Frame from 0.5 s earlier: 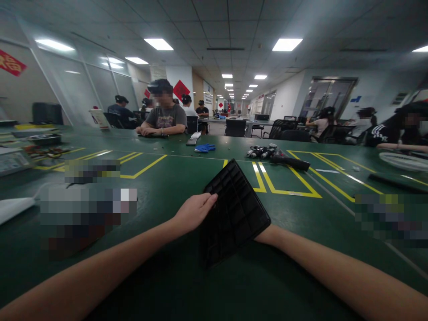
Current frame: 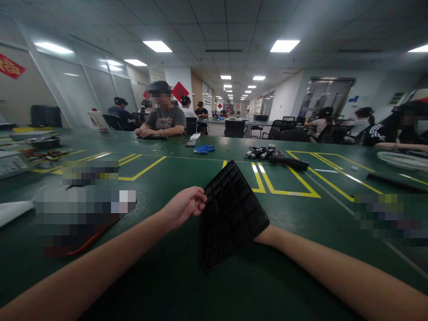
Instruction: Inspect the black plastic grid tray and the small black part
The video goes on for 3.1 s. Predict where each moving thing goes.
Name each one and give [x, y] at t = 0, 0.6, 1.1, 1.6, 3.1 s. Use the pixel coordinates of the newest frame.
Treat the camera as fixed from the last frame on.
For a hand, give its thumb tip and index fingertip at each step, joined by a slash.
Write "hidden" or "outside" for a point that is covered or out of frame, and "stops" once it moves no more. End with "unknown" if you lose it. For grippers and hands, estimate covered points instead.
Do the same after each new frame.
black plastic grid tray: [232, 213] [212, 187] [173, 173] [171, 175] [177, 177]
small black plastic part: hidden [257, 186] [295, 186] [297, 189] [292, 188]
left hand: [206, 196]/[205, 196] [202, 189]/[195, 187] [176, 171]/[170, 175] [207, 197]/[211, 189] [180, 178]/[169, 183]

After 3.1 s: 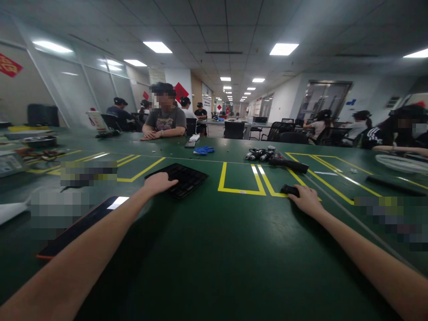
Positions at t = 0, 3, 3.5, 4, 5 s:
black plastic grid tray: [177, 179] [239, 213] [192, 172] [165, 175] [166, 176]
small black plastic part: [292, 191] hidden [278, 187] [298, 192] [301, 194]
left hand: [180, 181]/[168, 186] [224, 208]/[219, 202] [190, 176]/[181, 178] [178, 171]/[181, 168] [211, 193]/[206, 192]

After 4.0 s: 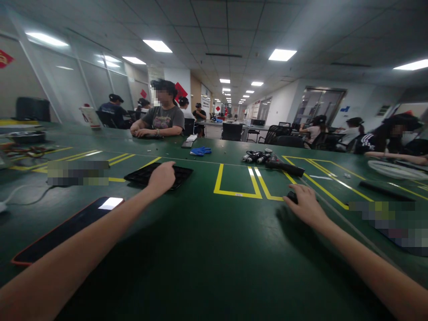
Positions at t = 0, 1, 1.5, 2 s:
black plastic grid tray: [159, 176] [161, 176] [161, 176] [171, 179]
small black plastic part: [294, 196] [297, 198] [297, 198] [285, 198]
left hand: [173, 172]/[177, 169] [206, 195]/[202, 194] [159, 166]/[163, 169] [174, 181]/[164, 183]
right hand: [283, 197]/[286, 187] [292, 199]/[296, 193] [293, 199]/[296, 194] [280, 200]/[281, 193]

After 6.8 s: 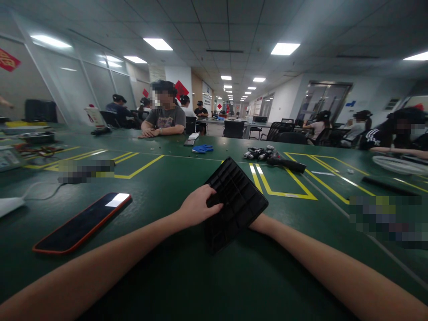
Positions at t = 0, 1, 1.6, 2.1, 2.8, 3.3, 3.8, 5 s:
black plastic grid tray: [233, 204] [169, 178] [169, 178] [169, 178] [175, 180] [214, 196] [217, 199] [218, 201]
small black plastic part: hidden [305, 201] [303, 199] [301, 198] [268, 196] hidden hidden hidden
left hand: [220, 203]/[216, 196] [199, 195]/[211, 191] [221, 231]/[226, 230] [199, 190]/[197, 192] [177, 180]/[166, 183] [208, 197]/[205, 191] [194, 192]/[196, 188] [205, 197]/[200, 203]
right hand: [229, 209]/[224, 202] [252, 238]/[242, 214] [296, 200]/[296, 192] [295, 199]/[296, 192] [266, 200]/[263, 189] [217, 208]/[214, 193] [215, 207]/[210, 195] unknown

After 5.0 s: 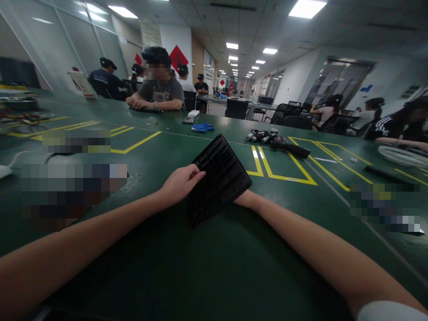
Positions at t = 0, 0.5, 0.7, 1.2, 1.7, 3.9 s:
black plastic grid tray: [217, 179] [217, 179] [218, 179] [185, 158] [165, 152] [168, 154]
small black plastic part: hidden hidden hidden [261, 170] [287, 175] [288, 176]
left hand: [203, 175]/[198, 181] [198, 171]/[197, 172] [207, 186]/[203, 174] [185, 161]/[175, 160] [170, 148]/[174, 148] [172, 156]/[162, 160]

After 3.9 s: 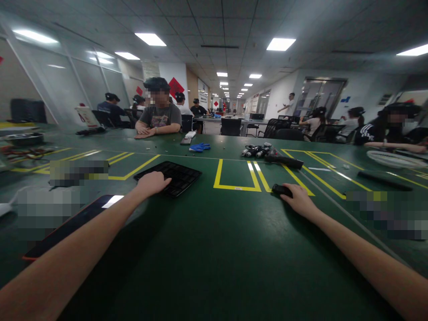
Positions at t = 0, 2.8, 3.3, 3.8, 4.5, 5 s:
black plastic grid tray: [169, 177] [236, 215] [236, 215] [224, 201] [170, 184] [171, 186]
left hand: [172, 179]/[163, 184] [214, 211]/[216, 208] [207, 202]/[207, 200] [210, 203]/[203, 197] [182, 189]/[192, 181] [221, 242]/[233, 224]

